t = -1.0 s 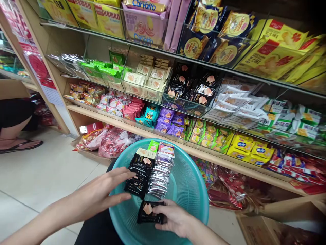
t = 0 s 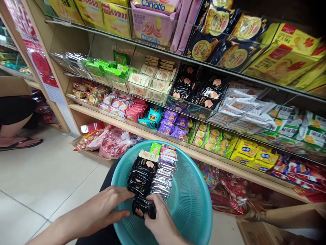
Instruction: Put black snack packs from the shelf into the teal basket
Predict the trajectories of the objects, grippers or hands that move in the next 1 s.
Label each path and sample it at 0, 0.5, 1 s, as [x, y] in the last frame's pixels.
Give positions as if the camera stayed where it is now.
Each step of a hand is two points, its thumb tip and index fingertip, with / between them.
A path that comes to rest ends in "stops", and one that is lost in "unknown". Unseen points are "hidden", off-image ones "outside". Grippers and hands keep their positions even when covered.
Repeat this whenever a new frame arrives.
right hand: [149, 217]/[145, 202] [146, 221]/[144, 212] [146, 223]/[139, 204]

